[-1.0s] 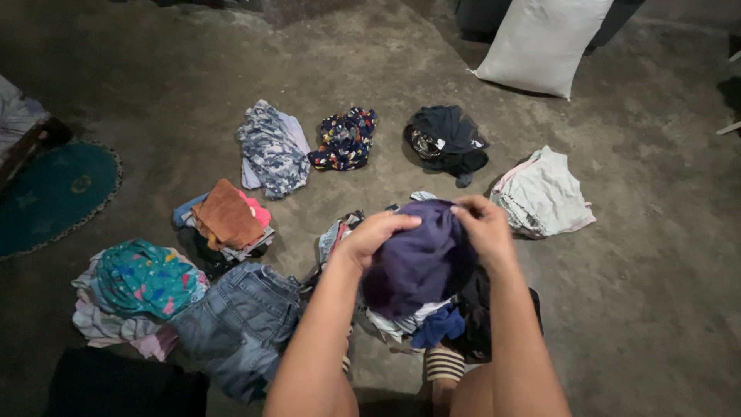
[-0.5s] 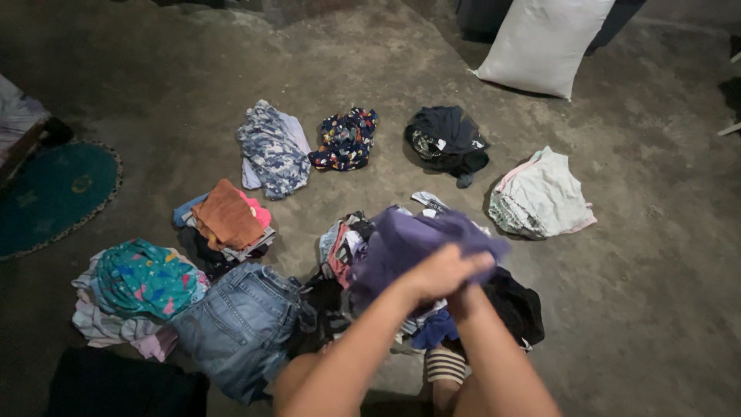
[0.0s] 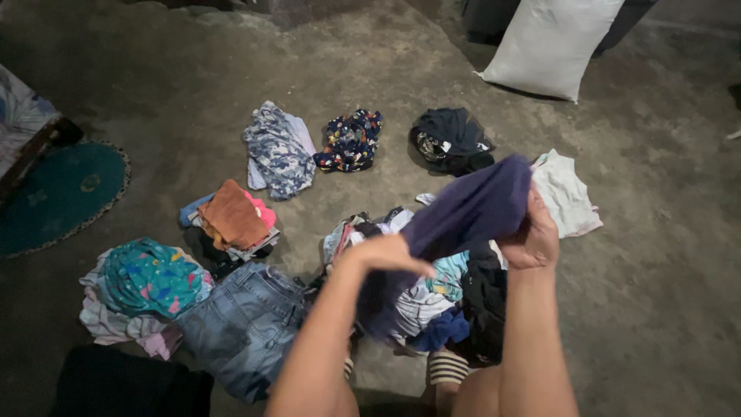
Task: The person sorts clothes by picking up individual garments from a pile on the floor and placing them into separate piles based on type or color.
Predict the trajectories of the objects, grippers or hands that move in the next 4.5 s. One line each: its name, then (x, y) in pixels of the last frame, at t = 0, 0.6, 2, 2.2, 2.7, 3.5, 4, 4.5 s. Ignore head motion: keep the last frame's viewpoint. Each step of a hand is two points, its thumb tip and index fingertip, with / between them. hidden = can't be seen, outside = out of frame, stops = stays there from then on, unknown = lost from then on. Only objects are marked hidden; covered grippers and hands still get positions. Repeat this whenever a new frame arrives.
dark purple garment: (452, 222) (391, 258) (440, 240) (448, 252) (435, 233) (484, 225) (486, 136) (451, 138)
left hand: (426, 274)/(407, 255) (414, 213)/(402, 227) (285, 182)/(297, 184) (363, 203)/(373, 204) (297, 182)/(283, 158) (445, 241)/(440, 213) (436, 234)/(421, 209) (425, 263)/(419, 242)
right hand: (521, 197)/(515, 178) (459, 240)/(447, 233) (501, 186)/(494, 181) (488, 218)/(485, 217) (657, 246)/(664, 243) (541, 166)/(530, 167) (554, 54)/(549, 51) (466, 147)/(466, 148)

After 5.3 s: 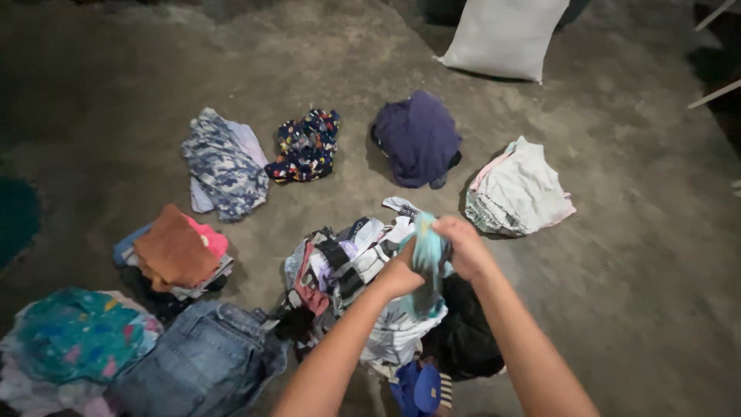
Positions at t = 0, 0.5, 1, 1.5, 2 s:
teal patterned garment: (426, 264) (414, 266) (387, 235) (418, 257) (395, 248)
left hand: (423, 278)/(411, 237) (404, 257)/(406, 254) (379, 255)/(377, 237) (387, 244)/(401, 247) (349, 229)/(378, 225)
right hand: (437, 226)/(439, 231) (441, 222)/(443, 211) (414, 263)/(414, 256) (427, 248)/(429, 239) (423, 250)/(407, 237)

